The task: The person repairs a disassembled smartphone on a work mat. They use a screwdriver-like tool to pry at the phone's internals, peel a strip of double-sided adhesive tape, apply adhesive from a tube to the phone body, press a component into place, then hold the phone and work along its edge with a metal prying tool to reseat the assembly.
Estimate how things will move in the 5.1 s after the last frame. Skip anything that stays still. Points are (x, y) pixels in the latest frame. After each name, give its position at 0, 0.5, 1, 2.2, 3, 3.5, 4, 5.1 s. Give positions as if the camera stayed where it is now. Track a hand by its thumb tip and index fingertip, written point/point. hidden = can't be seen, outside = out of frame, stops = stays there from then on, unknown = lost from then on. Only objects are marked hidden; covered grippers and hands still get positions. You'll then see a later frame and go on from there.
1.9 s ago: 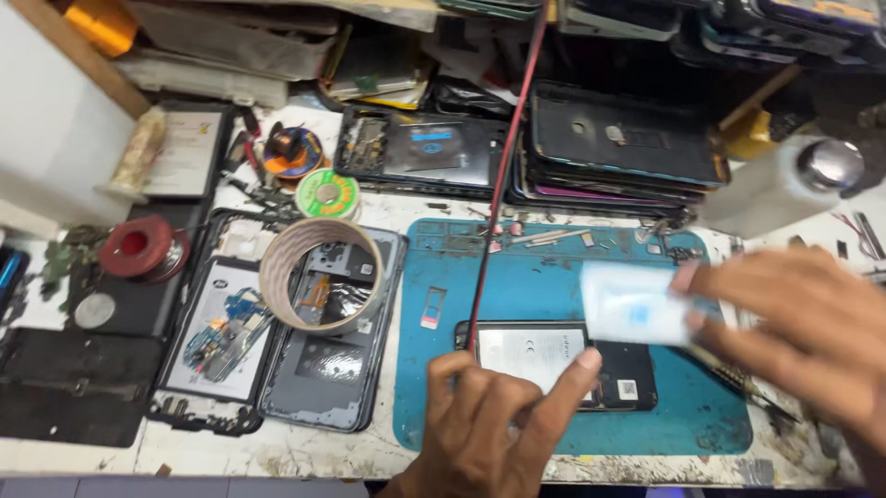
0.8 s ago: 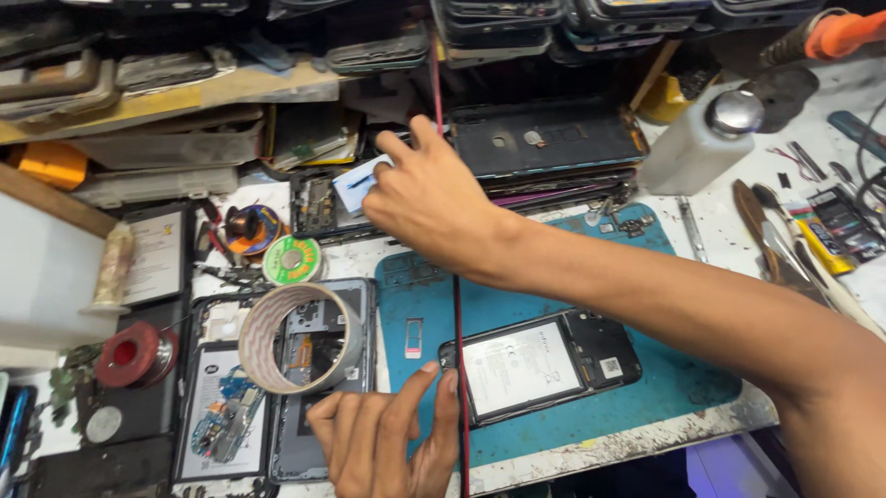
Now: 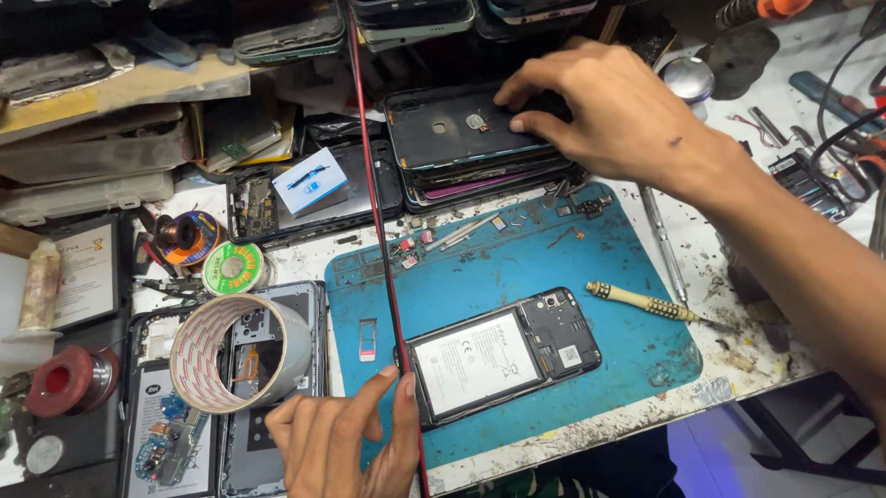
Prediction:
small teal fingerprint sensor: (476, 122) (475, 120) (543, 210) hidden hidden hidden (673, 398) (644, 379)
wooden-handled paintbrush: hidden hidden hidden (797, 237) outside (799, 303) (782, 281) (782, 281)
white and maroon toothbrush: (690, 227) (690, 227) (690, 227) (690, 227) (690, 227) (690, 227) (690, 227) (769, 384)
left hand: (400, 375)/(383, 368) (398, 381)/(378, 371) (418, 384)/(400, 374) (654, 378)/(647, 348) (714, 394)/(712, 373) (626, 378)/(634, 361) (659, 401)/(656, 386) (630, 387)/(634, 378)
right hand: (518, 130)/(509, 95) (478, 130)/(469, 105) (550, 216)/(533, 181) (826, 283)/(830, 255) (834, 381)/(882, 377) (813, 328)/(827, 350) (826, 253)/(832, 225) (765, 394)/(770, 365)

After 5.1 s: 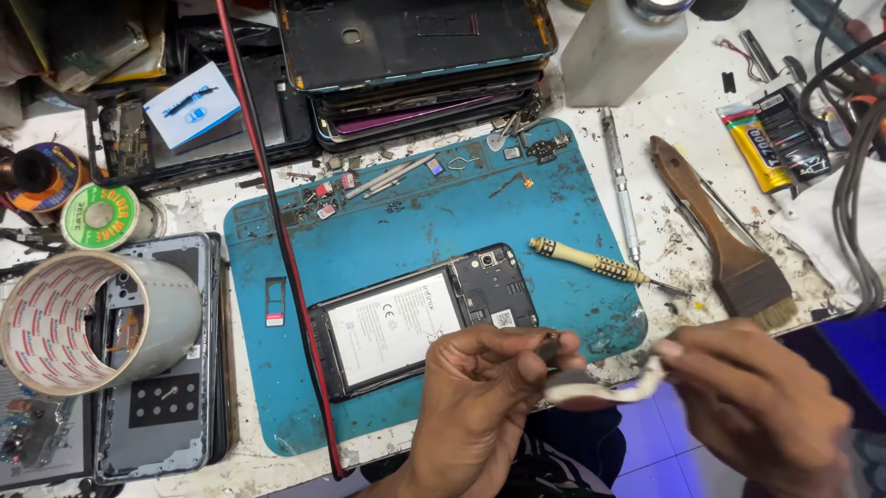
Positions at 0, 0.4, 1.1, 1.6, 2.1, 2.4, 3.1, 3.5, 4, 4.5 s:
small teal fingerprint sensor: (548, 349) (523, 373) (471, 425) (503, 459) (507, 461) (459, 404) (391, 324) stops
white and maroon toothbrush: (637, 387) (617, 363) (679, 384) (623, 374) (592, 404) (634, 320) (707, 175) stops
yellow and silver glue tube: (757, 148) (757, 148) (757, 148) (757, 148) (757, 148) (757, 148) (757, 148) (757, 148) (761, 311) (627, 426)
white glue tube cap: (784, 202) (784, 202) (784, 202) (784, 202) (784, 202) hidden hidden hidden (655, 341) hidden
left hand: (531, 357)/(538, 347) (530, 378)/(520, 364) (431, 426)/(437, 440) (454, 419)/(452, 406) (361, 472)/(392, 470) outside (363, 365)/(379, 337) (367, 374)/(369, 350) (520, 425)/(502, 394) (512, 433)/(521, 393)
right hand: (682, 360)/(689, 333) (634, 354)/(638, 338) (661, 373)/(670, 337) (625, 394)/(638, 362) (623, 387)/(619, 349) unknown

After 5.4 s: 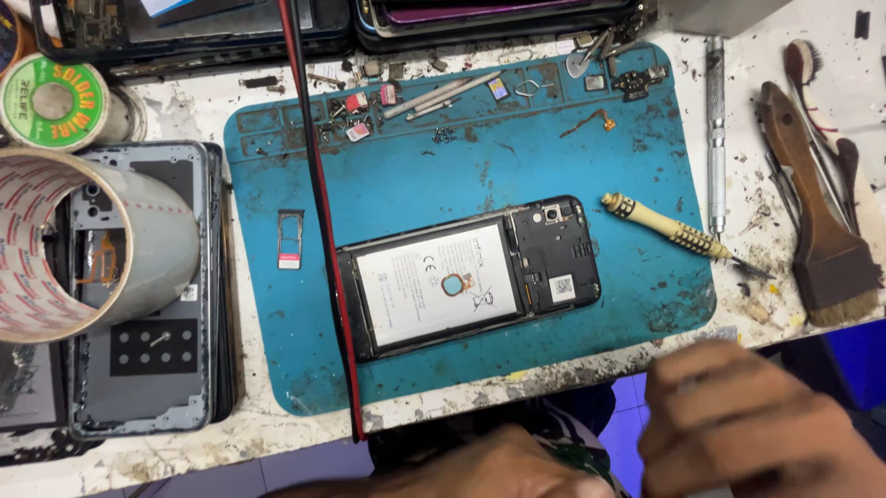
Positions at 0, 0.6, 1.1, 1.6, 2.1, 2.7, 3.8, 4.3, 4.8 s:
yellow and silver glue tube: (756, 378) (766, 340) (652, 246) (647, 244) (650, 243) (623, 439) (656, 297) stops
left hand: outside/(593, 495) (591, 454)/(560, 439) (612, 455)/(538, 405) (608, 451)/(533, 408) (607, 449)/(535, 406) (545, 454)/(541, 442) (598, 417)/(568, 384) stops
right hand: outside/(656, 472) (731, 342)/(701, 353) (675, 245)/(611, 244) (662, 234)/(600, 242) (665, 234)/(603, 244) (666, 462)/(652, 415) (654, 359)/(610, 304) stops

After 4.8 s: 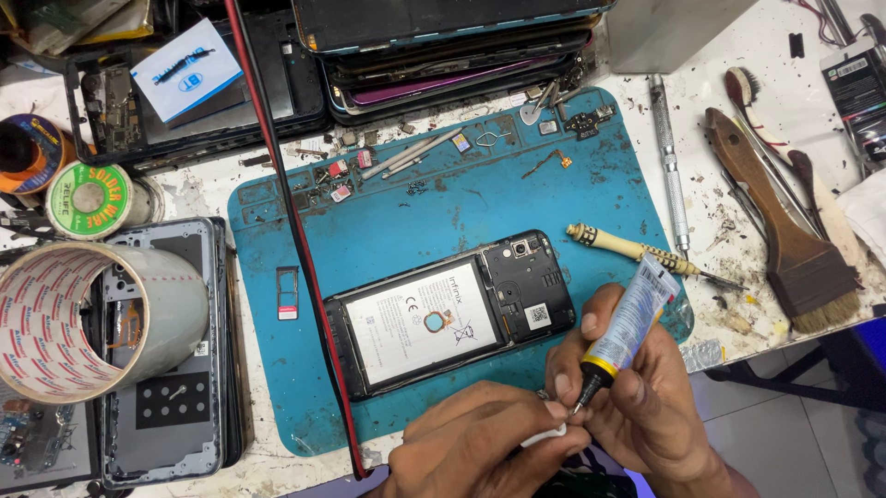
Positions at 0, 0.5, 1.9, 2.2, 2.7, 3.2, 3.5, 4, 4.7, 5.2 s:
yellow and silver glue tube: (631, 318) (695, 359) hidden hidden hidden (772, 282) (830, 152) (839, 160) stops
white glue tube cap: (544, 434) hidden hidden hidden hidden hidden (791, 123) (812, 103) stops
left hand: (583, 436)/(544, 410) (554, 440)/(533, 425) (509, 466)/(507, 479) (490, 448)/(482, 449) (486, 447)/(477, 421) (467, 400)/(448, 355) (456, 348)/(434, 302) (449, 349)/(454, 326) (522, 394)/(508, 360) (514, 390)/(493, 339)
right hand: (632, 380)/(595, 327) (615, 421)/(630, 367) (590, 455)/(585, 434) (583, 481)/(575, 457) (573, 481)/(566, 455) (740, 315)/(760, 275) (816, 182)/(790, 189) (698, 301)/(719, 278) (545, 408)/(548, 383) (568, 385)/(561, 355)

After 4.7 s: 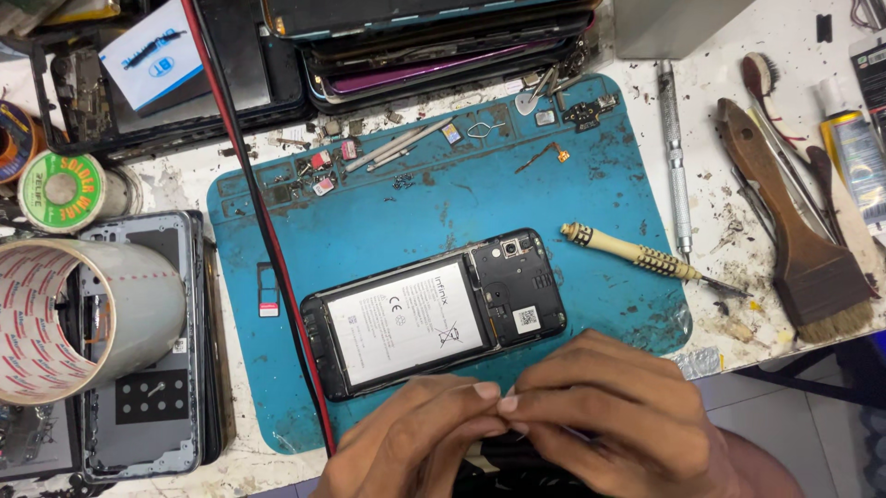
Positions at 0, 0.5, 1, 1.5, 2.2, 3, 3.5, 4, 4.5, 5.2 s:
small teal fingerprint sensor: hidden hidden (525, 327) (507, 341) (505, 298) (502, 293) stops
left hand: (498, 405)/(479, 375) (489, 402)/(465, 352) (476, 380)/(448, 350) (488, 384)/(496, 364) (503, 343)/(510, 307) (509, 328)/(506, 302) (506, 349)/(491, 305) (503, 342)/(489, 306) (505, 334)/(486, 295) (505, 326)/(487, 286)
right hand: (520, 420)/(522, 398) (544, 399)/(537, 370) (541, 357)/(522, 330) (534, 342)/(528, 317) (582, 282)/(539, 260) (581, 295)/(520, 277) (566, 290)/(516, 275) (568, 300)/(520, 273) (578, 309)/(519, 283) (592, 313)/(530, 289)

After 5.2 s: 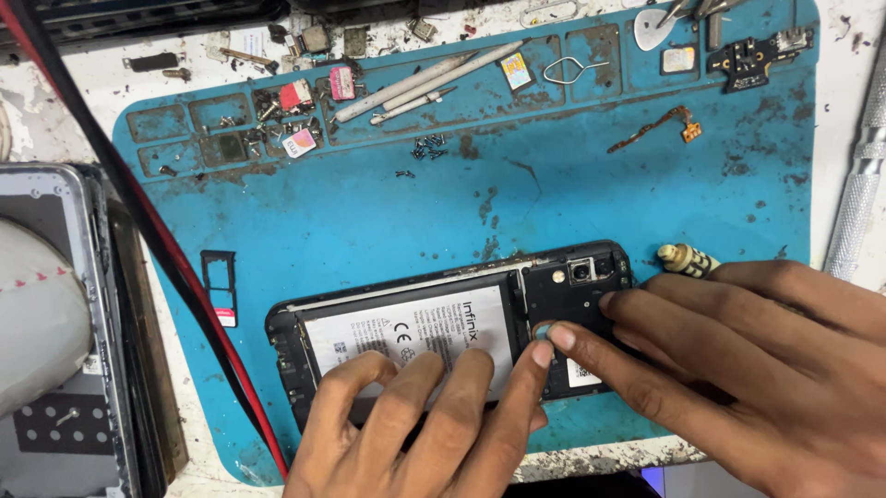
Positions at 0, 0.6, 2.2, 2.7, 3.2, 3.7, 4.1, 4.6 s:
small teal fingerprint sensor: (544, 332) (457, 315) (520, 343) (518, 344) stops
metal tweezers: outside outside (834, 346) (724, 491) (625, 464) (597, 448) (590, 448) (586, 443)
left hand: (541, 389)/(527, 339) (443, 379)/(439, 328) (500, 431)/(481, 366) (517, 430)/(507, 375) (523, 407)/(504, 373) (495, 384)/(505, 380) (493, 389)/(508, 380) (536, 430)/(520, 380)
right hand: (653, 370)/(578, 333) (869, 398)/(846, 323) (845, 387)/(861, 359) (684, 495)/(706, 465) (600, 441)/(644, 424) (589, 449)/(617, 430) (586, 462)/(605, 448) (581, 451)/(599, 439)

